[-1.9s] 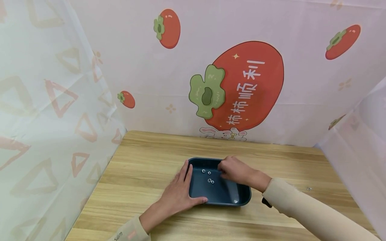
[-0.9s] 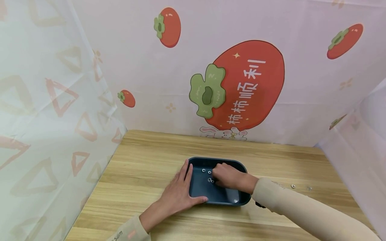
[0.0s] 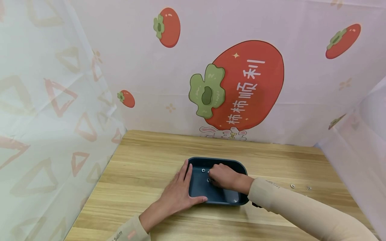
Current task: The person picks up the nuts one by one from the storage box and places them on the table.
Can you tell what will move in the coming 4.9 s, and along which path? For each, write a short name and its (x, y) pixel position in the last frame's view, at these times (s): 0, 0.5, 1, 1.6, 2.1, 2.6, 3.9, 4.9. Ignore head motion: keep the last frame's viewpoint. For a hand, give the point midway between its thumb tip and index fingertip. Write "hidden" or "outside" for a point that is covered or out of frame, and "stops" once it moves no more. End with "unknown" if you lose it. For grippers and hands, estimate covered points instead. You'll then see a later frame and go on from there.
small silver hex nut: (212, 181) (212, 180) (213, 180) (214, 177) (215, 174) (217, 171) (238, 164) (262, 162)
right hand: (209, 183) (209, 184) (209, 183) (210, 179) (212, 177) (215, 174) (235, 168) (260, 164)

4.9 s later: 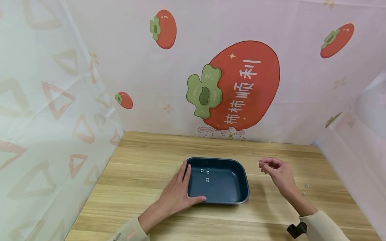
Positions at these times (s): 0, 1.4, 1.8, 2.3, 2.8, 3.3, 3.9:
small silver hex nut: (260, 161) (288, 160) (292, 159) (295, 161) (298, 166) (299, 172) (297, 174)
right hand: (258, 164) (286, 162) (289, 162) (294, 164) (299, 167) (300, 171) (299, 175)

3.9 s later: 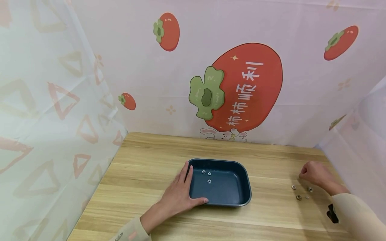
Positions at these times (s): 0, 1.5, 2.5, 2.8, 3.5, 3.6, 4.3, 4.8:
right hand: (302, 178) (300, 178) (304, 177) (302, 174) (279, 165) (277, 166) (262, 164) (253, 164)

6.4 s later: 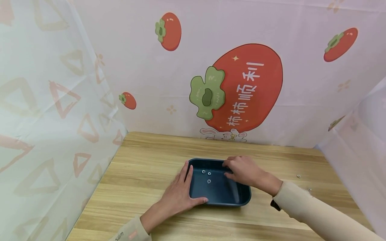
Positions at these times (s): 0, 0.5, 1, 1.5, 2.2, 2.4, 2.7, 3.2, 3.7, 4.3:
right hand: (222, 171) (215, 176) (211, 181) (208, 183) (207, 181) (206, 182) (206, 182) (207, 182) (206, 179) (205, 176)

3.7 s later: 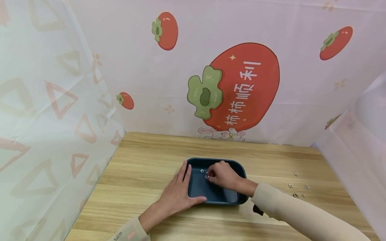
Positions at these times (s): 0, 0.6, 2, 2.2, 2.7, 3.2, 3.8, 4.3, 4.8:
small silver hex nut: (207, 177) (206, 173) (232, 160) (237, 159) (247, 158) (255, 158) (266, 159) (274, 160) (279, 162)
right hand: (204, 178) (204, 176) (229, 163) (234, 162) (244, 162) (253, 161) (263, 162) (272, 163) (278, 163)

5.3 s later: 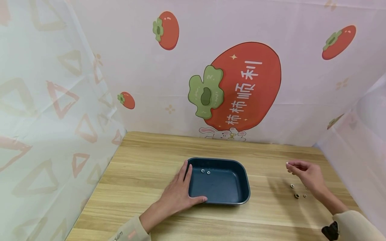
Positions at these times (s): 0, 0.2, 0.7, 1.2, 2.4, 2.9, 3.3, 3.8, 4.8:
small silver hex nut: (287, 163) (289, 164) (293, 167) (295, 172) (299, 180) (300, 181) (300, 181) (300, 181) hidden
right hand: (286, 165) (288, 166) (292, 171) (294, 176) (300, 182) (301, 182) (301, 183) (302, 182) (285, 174)

